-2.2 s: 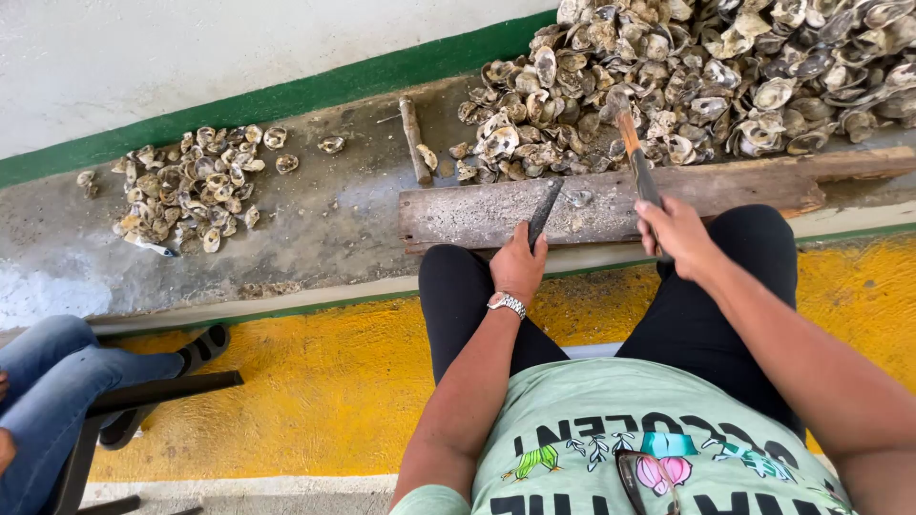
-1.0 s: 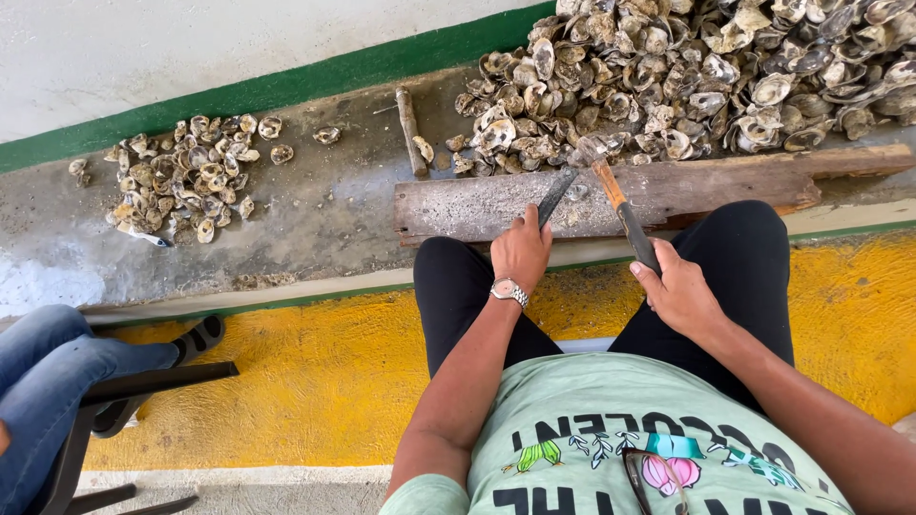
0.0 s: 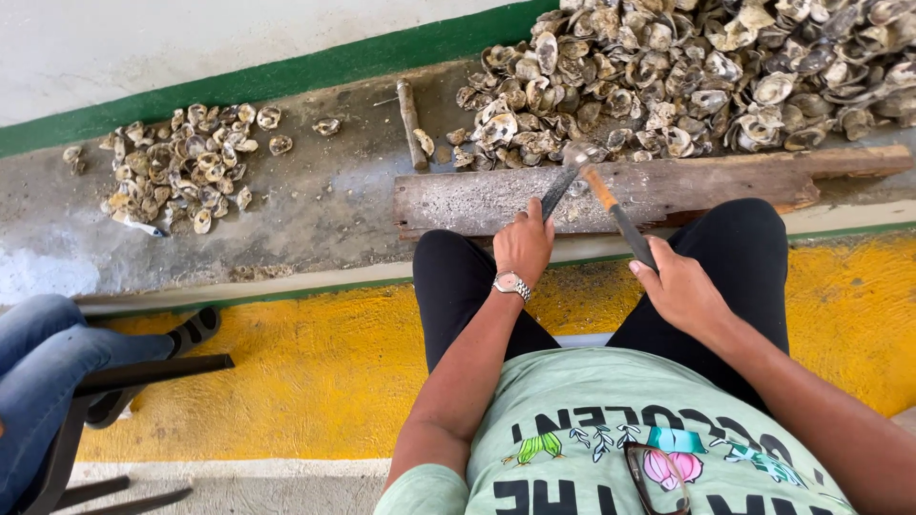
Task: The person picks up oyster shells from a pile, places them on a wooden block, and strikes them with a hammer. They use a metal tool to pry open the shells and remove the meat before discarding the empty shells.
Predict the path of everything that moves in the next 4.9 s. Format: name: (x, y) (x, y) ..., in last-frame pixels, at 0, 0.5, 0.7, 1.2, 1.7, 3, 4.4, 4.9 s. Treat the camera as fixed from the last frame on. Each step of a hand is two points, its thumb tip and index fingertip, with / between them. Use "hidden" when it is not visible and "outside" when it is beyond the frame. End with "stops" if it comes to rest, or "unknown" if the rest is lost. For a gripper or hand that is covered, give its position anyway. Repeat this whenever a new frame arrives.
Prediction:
hammer with orange and black handle: (618, 215) (620, 212) (623, 210) (617, 217) (621, 214) (618, 218) (647, 151) (642, 155)
right hand: (633, 265)/(645, 246) (635, 268)/(645, 245) (637, 265)/(646, 243) (630, 270)/(641, 260) (626, 268)/(638, 255) (626, 273)/(636, 260) (652, 179)/(665, 166) (608, 178)/(609, 178)

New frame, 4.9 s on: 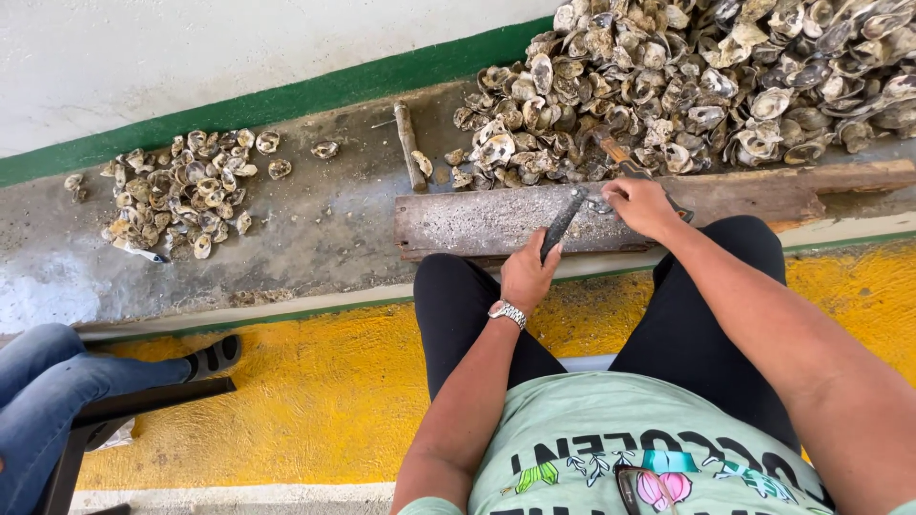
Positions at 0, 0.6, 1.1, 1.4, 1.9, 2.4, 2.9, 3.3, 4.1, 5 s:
dark metal tool with spike: (560, 223) (570, 224) (536, 216) (524, 229) (529, 233) (520, 218) (529, 214) (531, 215) (526, 211) (531, 219)
small brownish oyster shell: hidden hidden hidden hidden hidden hidden hidden (572, 131) (575, 139) (563, 201)
left hand: (560, 245)/(548, 231) (565, 250)/(551, 228) (543, 236)/(530, 229) (532, 243)/(537, 254) (537, 245)/(539, 259) (529, 235)/(525, 241) (537, 234)/(531, 238) (538, 235)/(530, 236) (535, 232)/(529, 236) (536, 241)/(522, 237)
right hand: (605, 195)/(606, 194) (605, 202)/(607, 194) (603, 199)/(601, 189) (601, 202)/(607, 201) (494, 196)/(491, 197) (583, 195)/(579, 195) (577, 145)/(580, 133) (565, 145)/(576, 129) (589, 145)/(586, 143) (655, 204)/(665, 183)

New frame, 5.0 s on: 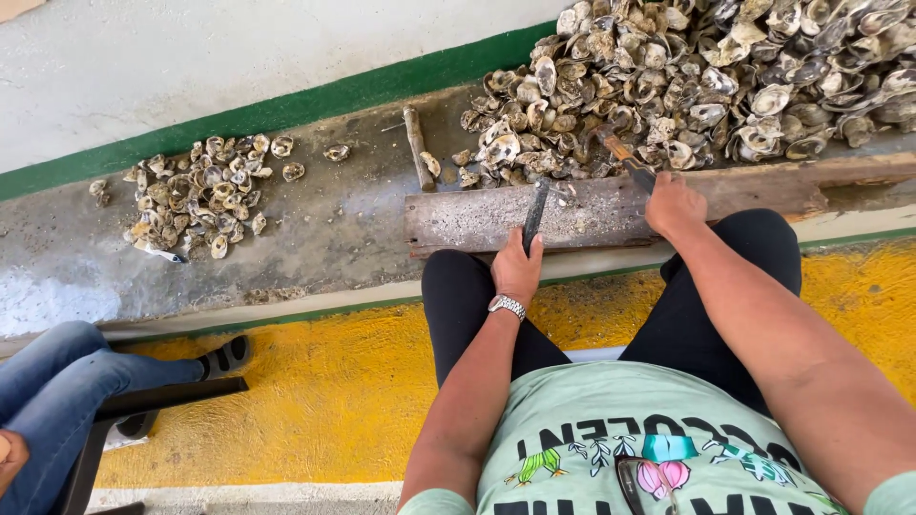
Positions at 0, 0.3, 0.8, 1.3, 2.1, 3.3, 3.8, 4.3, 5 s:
hammer with orange and black handle: (640, 173) (627, 168) (647, 186) (634, 202) (617, 223) (604, 240) stops
right hand: (657, 200)/(667, 180) (625, 195)/(638, 199) (645, 239)/(640, 231) (633, 247)/(634, 249) (634, 263)/(635, 269) (627, 278)/(635, 279) (625, 281)/(630, 273) (625, 281)/(633, 279) (627, 283)/(631, 269)

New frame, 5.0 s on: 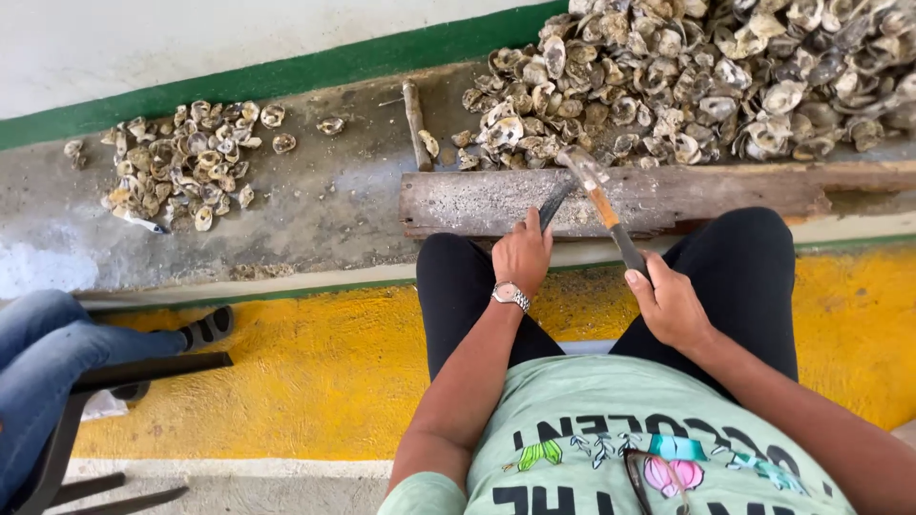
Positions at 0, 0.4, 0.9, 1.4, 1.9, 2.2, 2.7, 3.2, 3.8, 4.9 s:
hammer with orange and black handle: (617, 230) (617, 226) (624, 207) (643, 167) stops
dark metal tool with spike: (554, 205) (555, 202) (552, 204) (540, 211) (551, 211) (554, 210) (512, 199) (545, 213) (543, 219) (532, 208)
small brownish oyster shell: (571, 183) (571, 183) (571, 183) (595, 172) (615, 176) (615, 174) (643, 170) (623, 186) hidden hidden
left hand: (549, 228)/(530, 209) (549, 229)/(530, 210) (548, 228)/(532, 212) (537, 222)/(550, 227) (546, 223)/(560, 230) (550, 222)/(563, 229) (514, 213)/(524, 217) (548, 230)/(540, 243) (549, 231)/(542, 237) (538, 226)/(530, 232)
right hand: (630, 273)/(634, 259) (630, 266)/(640, 274) (633, 250)/(640, 252) (648, 187)/(667, 181) (606, 194)/(609, 175) (608, 184)/(607, 196) (640, 164)/(641, 166) (619, 190)/(630, 179) (537, 185)/(531, 186) (566, 123)/(533, 101)

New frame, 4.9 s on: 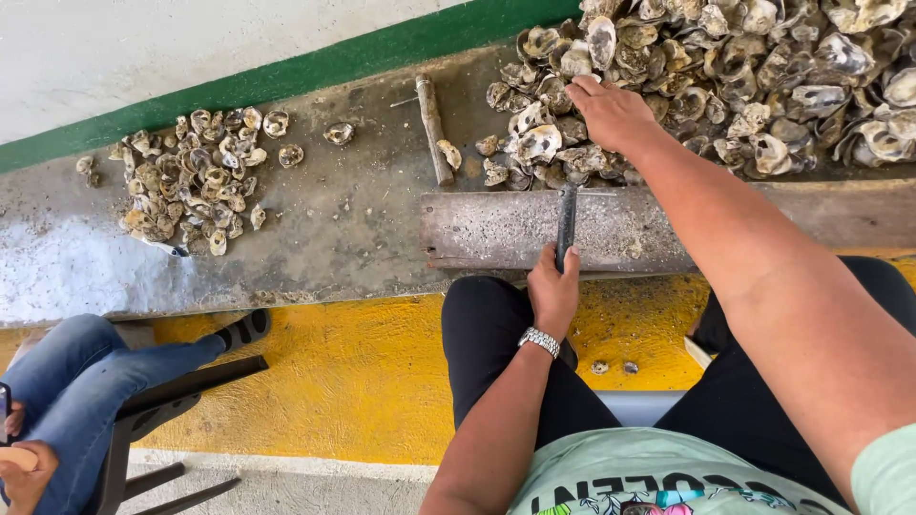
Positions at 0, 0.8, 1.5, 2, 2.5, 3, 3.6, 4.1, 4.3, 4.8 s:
hammer with orange and black handle: (726, 256) (726, 256) (726, 256) (726, 256) (726, 256) (726, 256) (726, 256) (726, 256) (726, 256) (716, 222)
dark metal tool with spike: (565, 225) (566, 222) (551, 221) (549, 222) (550, 224) (561, 229) (576, 234) stops
oval white and gray oyster shell: hidden (601, 97) (639, 218) (621, 249) (622, 238) (621, 235) (619, 243) (622, 248) stops
left hand: (573, 248)/(564, 251) (574, 246)/(565, 244) (563, 244)/(549, 241) (558, 247)/(544, 240) (561, 249)/(545, 242) (569, 254)/(553, 247) (577, 264)/(558, 250) stops
right hand: (610, 111)/(569, 84) (612, 109)/(608, 94) (655, 189)/(641, 186) (638, 205)/(626, 202) (646, 196)/(626, 196) (639, 202)/(619, 172) (640, 203)/(626, 189) (646, 205)/(632, 196) (659, 185)/(646, 182) (703, 169)/(720, 157)

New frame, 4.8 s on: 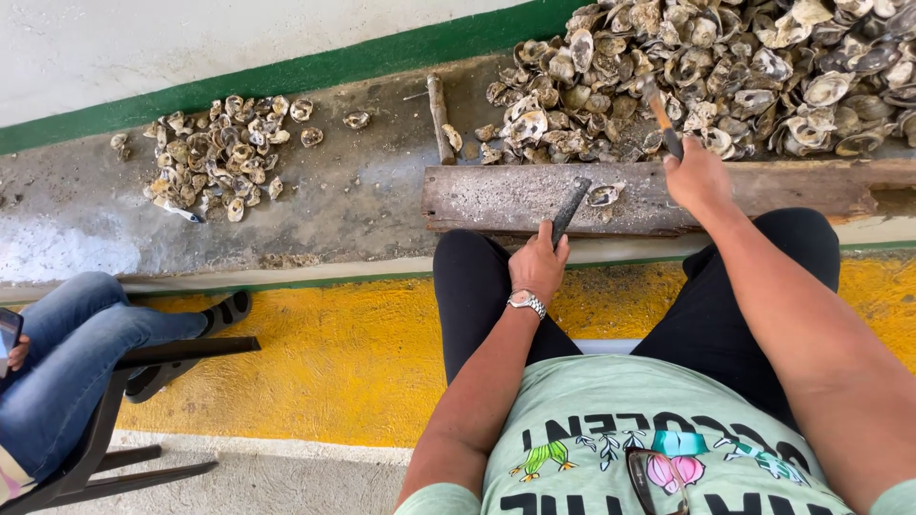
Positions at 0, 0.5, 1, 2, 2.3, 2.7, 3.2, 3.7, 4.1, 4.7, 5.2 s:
hammer with orange and black handle: (670, 137) (651, 208) (638, 223) (636, 230) (638, 232) (638, 232) (637, 231) (634, 229) (672, 162) (691, 171) (691, 171)
right hand: (669, 160)/(683, 153) (657, 236)/(663, 219) (650, 252)/(657, 222) (648, 254)/(654, 225) (647, 255)/(654, 226) (644, 259)/(652, 228) (646, 258)/(654, 227) (645, 251)/(652, 225) (674, 179)/(680, 167) (646, 195)/(637, 166) (626, 198)/(618, 184)

